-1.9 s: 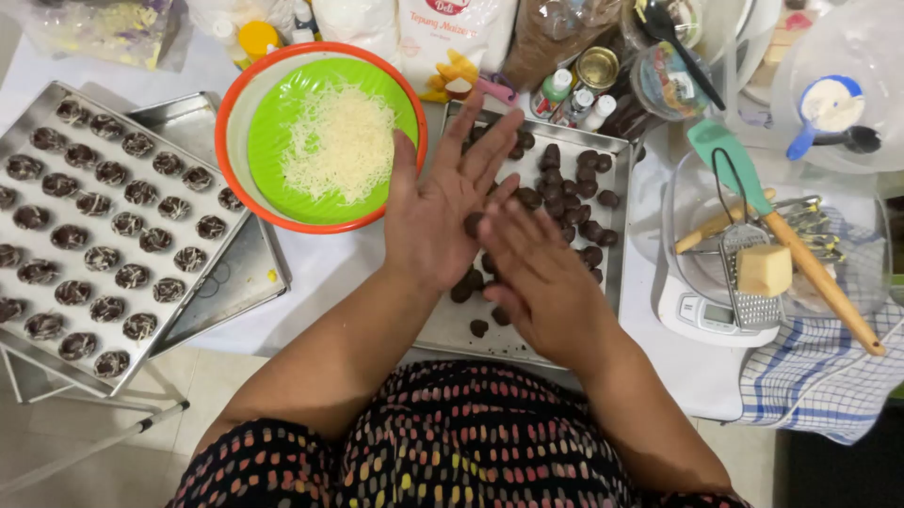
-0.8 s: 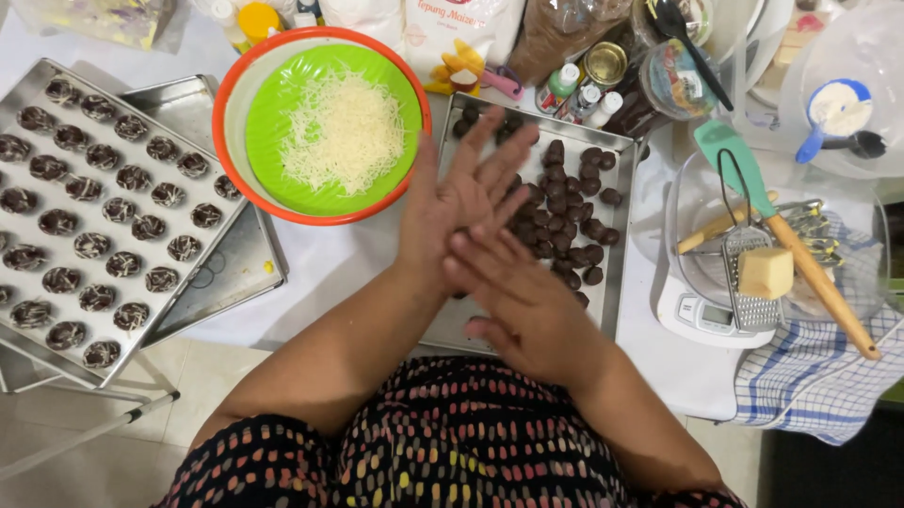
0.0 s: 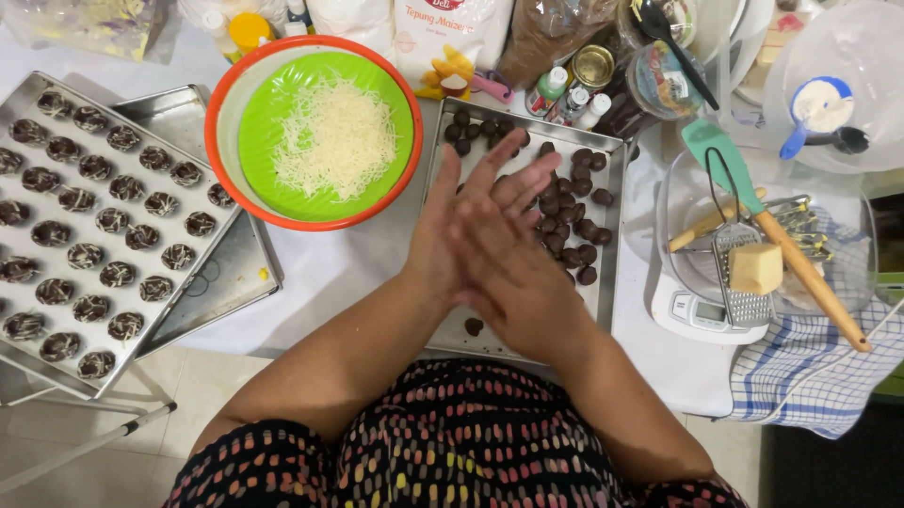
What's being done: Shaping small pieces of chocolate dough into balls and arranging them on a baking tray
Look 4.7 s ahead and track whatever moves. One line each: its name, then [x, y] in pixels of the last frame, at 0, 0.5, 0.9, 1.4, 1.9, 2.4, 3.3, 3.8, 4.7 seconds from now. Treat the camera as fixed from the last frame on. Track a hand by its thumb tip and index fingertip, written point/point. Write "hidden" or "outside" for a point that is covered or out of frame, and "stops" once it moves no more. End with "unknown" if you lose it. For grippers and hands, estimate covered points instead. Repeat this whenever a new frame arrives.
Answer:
chocolate dough ball: [465, 236] [467, 245] [485, 233] [502, 160] hidden hidden hidden hidden hidden
chocolate dough ball: hidden hidden hidden hidden [505, 183] [493, 181] [511, 218] [523, 243] [537, 246]
small chocolate dough scrap: [473, 326] [473, 326] [473, 326] [473, 326] [473, 326] [473, 326] [516, 276] [539, 249] hidden
left hand: [447, 148]/[524, 132] [415, 135]/[513, 113] [403, 142]/[485, 109] [328, 129]/[398, 87] [338, 121]/[404, 78] [343, 122]/[408, 81] [367, 139]/[432, 98] [509, 241]/[516, 226] [524, 256]/[521, 242]
right hand: [458, 287]/[451, 234] [531, 250]/[523, 209] [492, 244]/[486, 212] [516, 168]/[508, 149] [517, 147]/[503, 137] [491, 185]/[488, 170] [492, 329]/[474, 331] [539, 260]/[545, 232] [546, 250]/[550, 221]

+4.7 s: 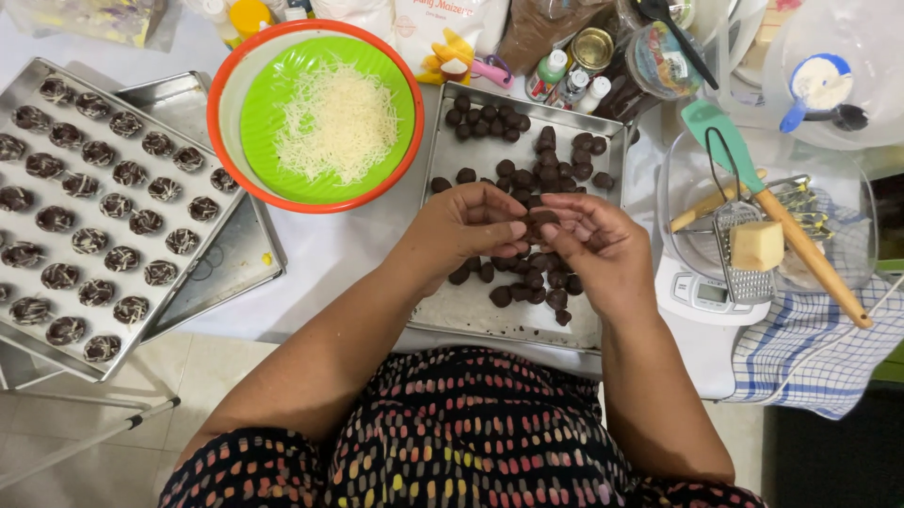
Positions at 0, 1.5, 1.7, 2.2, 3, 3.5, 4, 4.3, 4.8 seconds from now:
chocolate dough ball: [538, 222] hidden [474, 214] hidden hidden [466, 210] [473, 207] [477, 205] [484, 202]
left hand: [526, 232]/[523, 219] [459, 138]/[549, 125] [414, 111]/[501, 83] [466, 137]/[546, 131] [444, 126]/[529, 111] [420, 111]/[491, 81] [462, 137]/[535, 126] [466, 144]/[534, 130] [409, 120]/[493, 88]
right hand: [547, 227]/[551, 197] [470, 277]/[466, 210] [486, 278]/[481, 217] [463, 283]/[453, 229] [491, 247]/[498, 186] [480, 283]/[465, 227] [475, 262]/[485, 192] [457, 289]/[451, 228] [490, 253]/[496, 193]

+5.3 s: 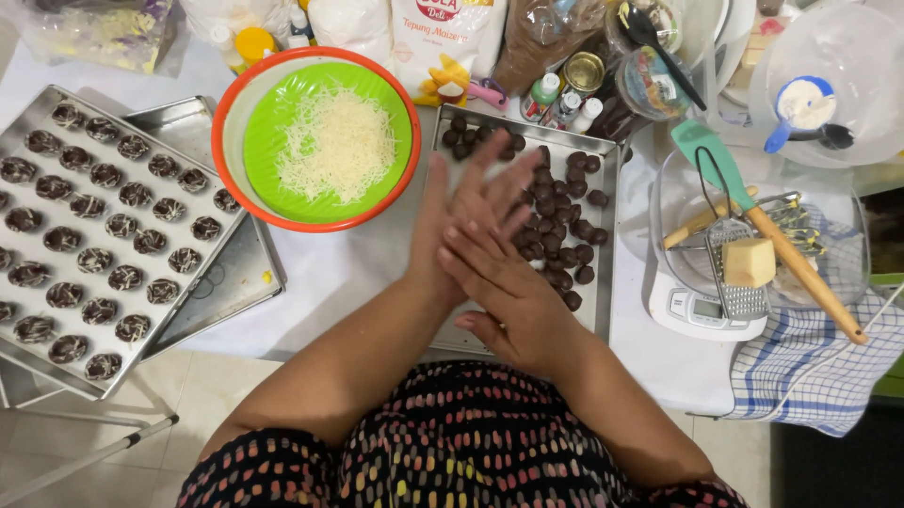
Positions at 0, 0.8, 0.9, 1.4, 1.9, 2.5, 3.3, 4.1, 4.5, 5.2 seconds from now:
chocolate dough ball: [476, 223] [474, 223] [473, 223] [476, 222] [479, 221] [498, 211] [522, 200] hidden hidden hidden
chocolate dough ball: hidden hidden hidden hidden hidden hidden [460, 194] [464, 194] [477, 178] [474, 241]
left hand: [434, 155]/[504, 134] [445, 158]/[524, 142] [402, 141]/[477, 107] [443, 159]/[510, 141] [419, 148]/[492, 120] [446, 164]/[526, 147] [360, 138]/[424, 96] [354, 130]/[406, 95] [368, 133]/[414, 104] [450, 158]/[524, 140]
right hand: [454, 320]/[442, 256] [470, 282]/[476, 218] [484, 281]/[486, 220] [450, 321]/[438, 261] [483, 269]/[490, 208] [470, 284]/[465, 228] [537, 199]/[530, 179] [477, 189]/[457, 179] [477, 179]/[476, 160] [484, 254]/[479, 225]

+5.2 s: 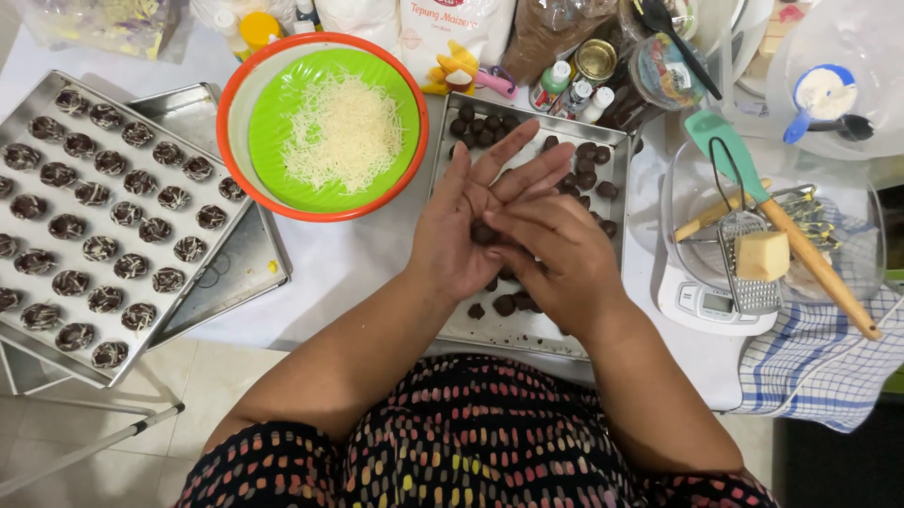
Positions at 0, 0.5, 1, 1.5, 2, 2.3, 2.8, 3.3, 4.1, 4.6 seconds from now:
chocolate dough ball: [483, 231] [489, 231] [489, 232] [440, 201] [472, 222] hidden hidden hidden [446, 208] [445, 215]
left hand: [460, 146]/[536, 128] [456, 148]/[530, 132] [499, 167]/[533, 144] [428, 126]/[470, 99] [469, 145]/[527, 138] [498, 169]/[572, 181] [483, 160]/[555, 163] [439, 134]/[523, 122] [415, 128]/[483, 109] [425, 136]/[484, 120]
right hand: [494, 244]/[489, 215] [500, 241]/[497, 224] [510, 240]/[506, 228] [489, 321]/[466, 316] [529, 248]/[494, 243] [502, 260]/[483, 255] [498, 252]/[481, 226] [492, 267]/[488, 214] [506, 301]/[483, 291] [479, 315]/[465, 307]

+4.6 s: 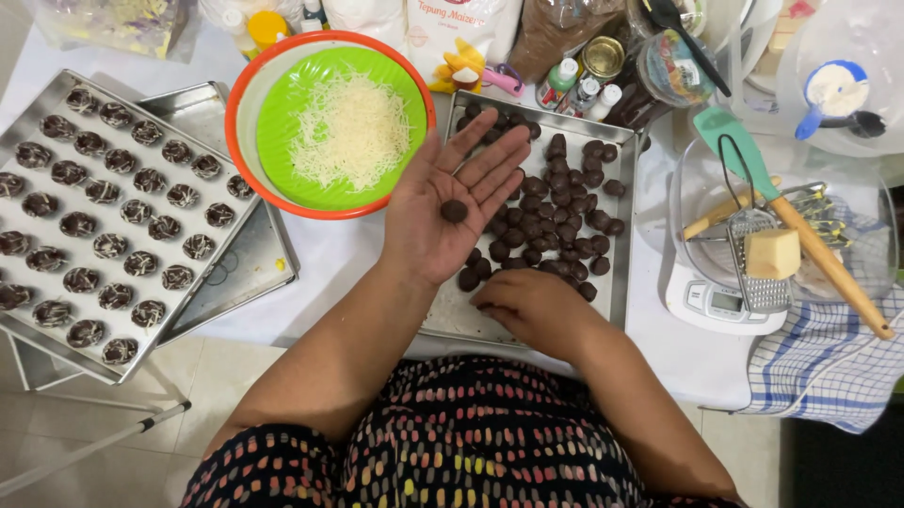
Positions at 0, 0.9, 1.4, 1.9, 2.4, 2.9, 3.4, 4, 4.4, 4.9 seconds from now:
chocolate dough ball: [453, 212] hidden hidden [478, 231] [492, 240] [494, 238] hidden hidden hidden [487, 212]
small chocolate dough scrap: [483, 306] [569, 227] [522, 266] [485, 296] stops
left hand: [434, 132]/[494, 117] [563, 226]/[570, 206] [561, 222]/[567, 210] [518, 181]/[532, 173] [522, 176]/[558, 183] [487, 160]/[554, 166] [460, 150]/[550, 143] [462, 153]/[549, 143] [470, 144]/[553, 139] [429, 124]/[505, 95]
right hand: [487, 313]/[473, 305] [559, 238]/[574, 209] [565, 230]/[574, 218] [507, 297]/[497, 285] [555, 218]/[558, 208] [515, 233]/[515, 196] [497, 247]/[500, 196] [458, 292]/[454, 253] [489, 276]/[483, 218] [498, 269]/[497, 212]

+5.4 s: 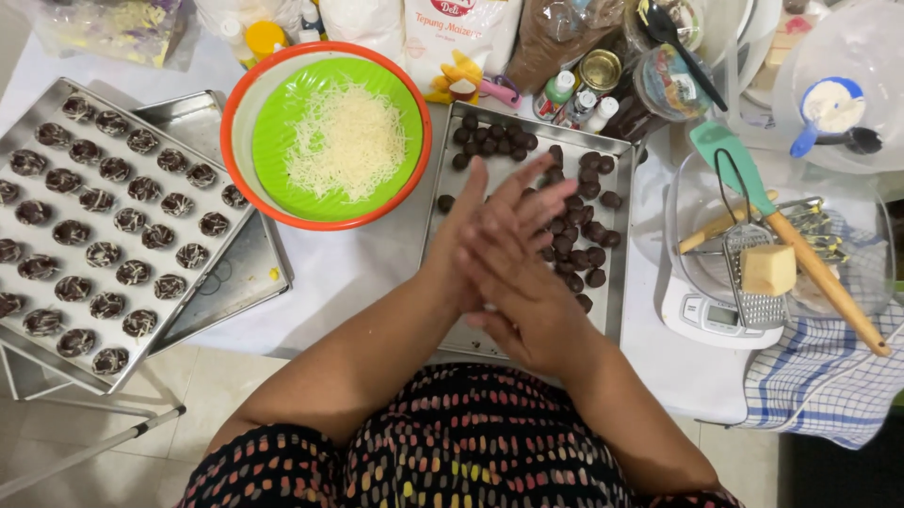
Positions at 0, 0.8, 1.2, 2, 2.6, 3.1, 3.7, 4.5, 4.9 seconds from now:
left hand: [476, 162]/[551, 157] [458, 150]/[529, 138] [458, 142]/[524, 137] [462, 144]/[533, 143] [464, 145]/[533, 146] [447, 141]/[518, 135] [460, 149]/[528, 148] [445, 145]/[519, 135] [434, 155]/[509, 140]
right hand: [467, 317]/[463, 252] [484, 254]/[492, 194] [488, 248]/[495, 198] [468, 261]/[465, 215] [470, 261]/[468, 218] [478, 251]/[483, 201] [454, 281]/[453, 222] [474, 252]/[488, 195] [498, 261]/[506, 203]

